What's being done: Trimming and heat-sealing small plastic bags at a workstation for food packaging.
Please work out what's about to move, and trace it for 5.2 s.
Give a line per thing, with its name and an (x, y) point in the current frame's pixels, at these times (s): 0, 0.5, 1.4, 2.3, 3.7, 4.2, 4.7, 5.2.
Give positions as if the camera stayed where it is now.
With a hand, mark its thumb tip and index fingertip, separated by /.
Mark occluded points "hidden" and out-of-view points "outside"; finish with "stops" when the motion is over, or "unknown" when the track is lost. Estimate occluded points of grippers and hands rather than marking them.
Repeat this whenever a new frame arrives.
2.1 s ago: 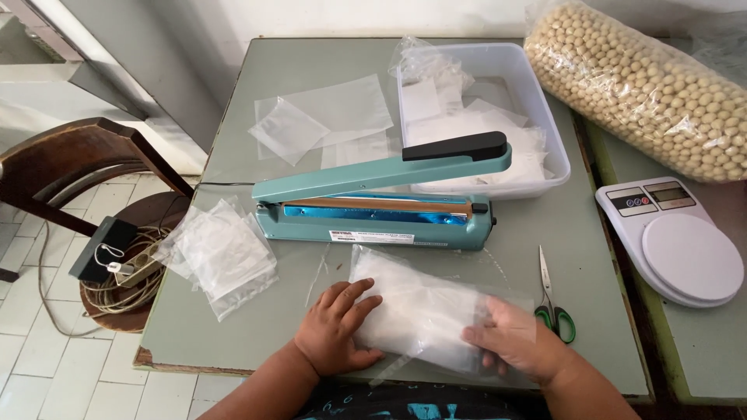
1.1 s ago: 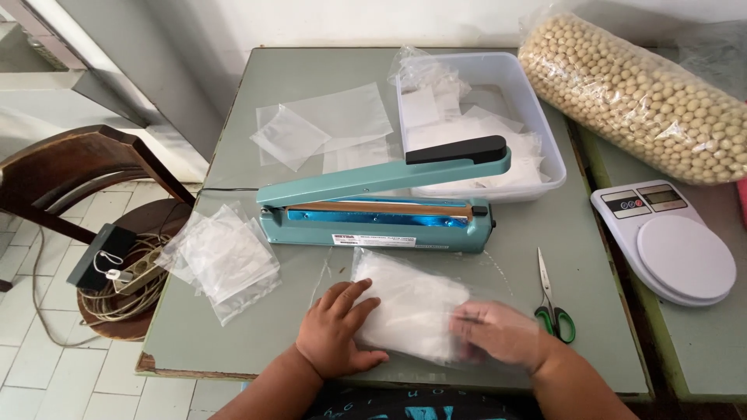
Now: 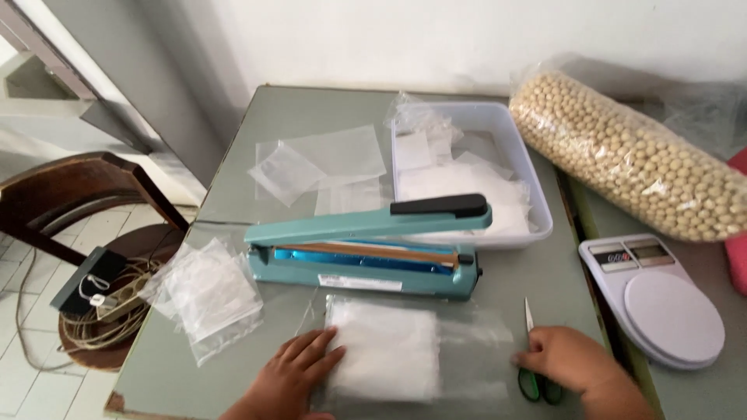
small clear plastic bag: hidden hidden (507, 161) (397, 307) (414, 312) (412, 312) (415, 326) (423, 305)
left hand: (338, 419)/(343, 346) (310, 367)/(310, 362) (313, 376)/(308, 368) (309, 392)/(304, 371) (381, 290)/(404, 291) (379, 289)/(401, 289) (395, 302)/(412, 310) (373, 290)/(405, 295)
right hand: (515, 360)/(539, 364) (486, 211)/(498, 210) (515, 163)/(507, 164) (448, 312)/(428, 310) (454, 299)/(448, 309) (453, 301)/(447, 310) (452, 306)/(446, 294) (465, 300)/(468, 287)

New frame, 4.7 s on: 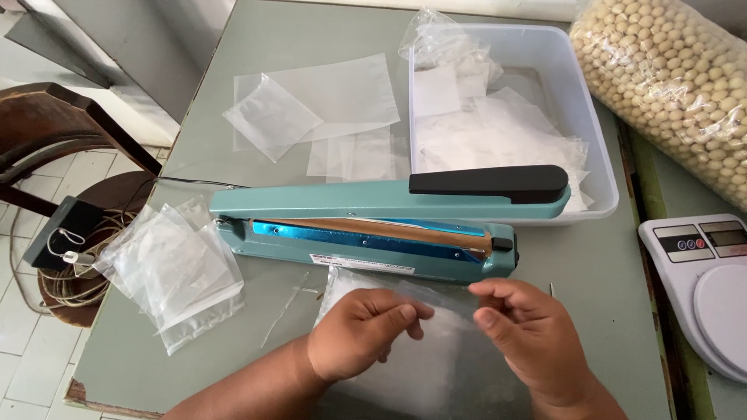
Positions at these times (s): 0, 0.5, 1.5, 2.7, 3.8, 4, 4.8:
small clear plastic bag: (432, 333) (444, 308) (433, 318) hidden hidden hidden hidden
small clear plastic bag: hidden hidden hidden (496, 126) (412, 251) (413, 254) (441, 309)
left hand: (408, 304)/(429, 310) (380, 289)/(421, 292) (385, 289)/(391, 293) (430, 341)/(426, 281) (359, 258)/(374, 243) (364, 265)/(376, 243) (412, 308)/(424, 305)
right hand: (482, 312)/(474, 292) (499, 304)/(504, 286) (478, 307)/(470, 289) (503, 148)/(511, 156) (457, 325)/(448, 291) (442, 320)/(434, 311) (479, 329)/(480, 267)

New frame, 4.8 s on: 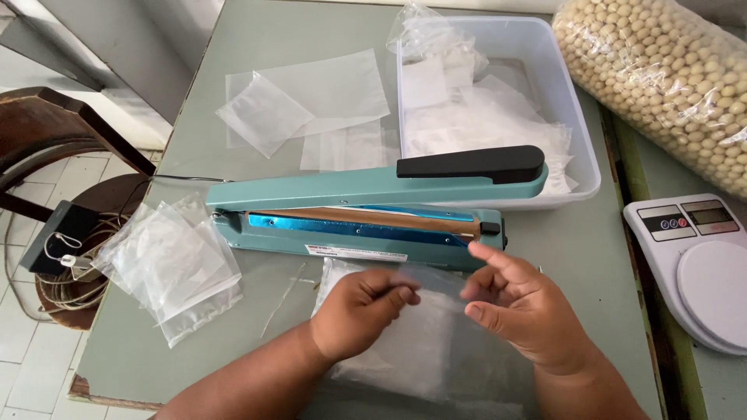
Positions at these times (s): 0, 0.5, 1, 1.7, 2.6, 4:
small clear plastic bag: (434, 292) (423, 283) (421, 281) (419, 271) (415, 277) (412, 277)
teal heat sealer with black handle: (364, 215) (364, 215) (364, 215) (364, 215) (349, 214) (355, 222)
left hand: (406, 291)/(418, 289) (383, 264)/(404, 266) (379, 254)/(403, 255) (386, 260)/(415, 260) (380, 260)/(415, 264) (378, 258)/(411, 264)
right hand: (470, 308)/(470, 250) (474, 281)/(484, 248) (471, 267)/(478, 264) (464, 249)/(471, 252) (464, 207)/(472, 166) (457, 234)/(478, 196)

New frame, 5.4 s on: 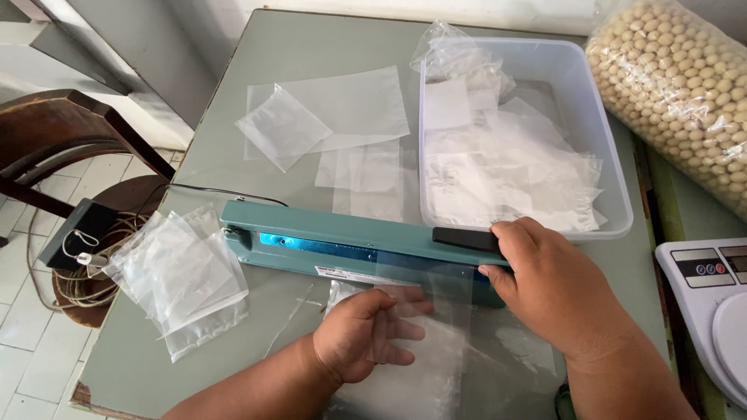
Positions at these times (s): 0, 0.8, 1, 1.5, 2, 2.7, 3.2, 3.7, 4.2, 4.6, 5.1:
right hand: (489, 269)/(499, 237) (489, 270)/(499, 244) (489, 270)/(499, 245) (489, 272)/(502, 250) (489, 274)/(502, 248) (496, 272)/(507, 257) (495, 271)/(509, 263) (497, 273)/(508, 259) stops

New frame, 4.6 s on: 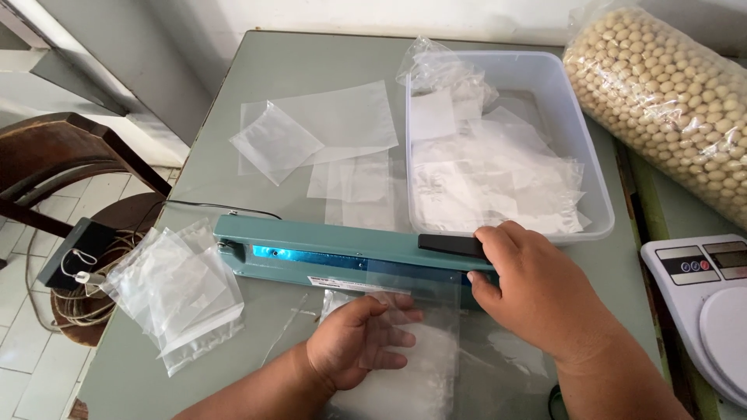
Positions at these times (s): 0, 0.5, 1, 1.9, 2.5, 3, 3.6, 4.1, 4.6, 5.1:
right hand: (479, 276)/(488, 255) (480, 277)/(490, 258) (479, 276)/(489, 257) (480, 276)/(489, 259) (480, 275)/(489, 257) (483, 256)/(488, 216) (523, 250)/(572, 235) (467, 293)/(465, 251) (468, 271)/(465, 271) (476, 258)/(468, 270)

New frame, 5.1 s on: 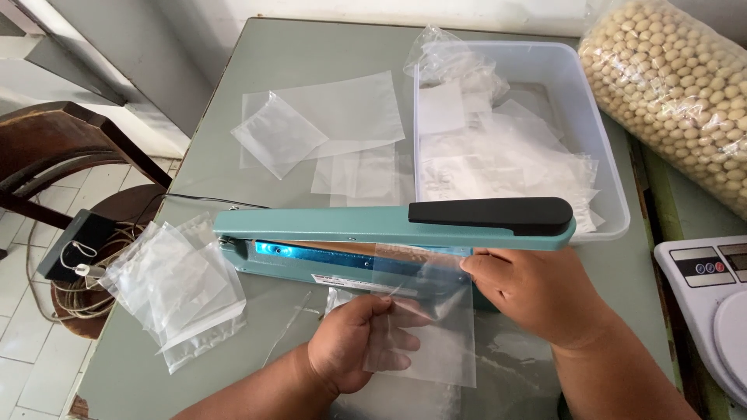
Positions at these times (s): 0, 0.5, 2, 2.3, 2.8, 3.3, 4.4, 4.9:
small clear plastic bag: (423, 314) (422, 315) (428, 345) (431, 351) (424, 348) (415, 385) (441, 313) (421, 363)
left hand: (385, 299)/(420, 312) (386, 299)/(419, 307) (400, 342)/(424, 317) (397, 334)/(408, 326) (391, 316)/(400, 317) (372, 339)/(417, 322) (373, 351)/(373, 311) (380, 327)/(385, 313)
right hand: (487, 258)/(479, 270) (478, 260)/(478, 268) (481, 308)/(479, 305) (466, 316)/(467, 312) (456, 318)/(440, 293) (458, 341)/(454, 344) (490, 310)/(484, 314) (485, 354)/(463, 336)

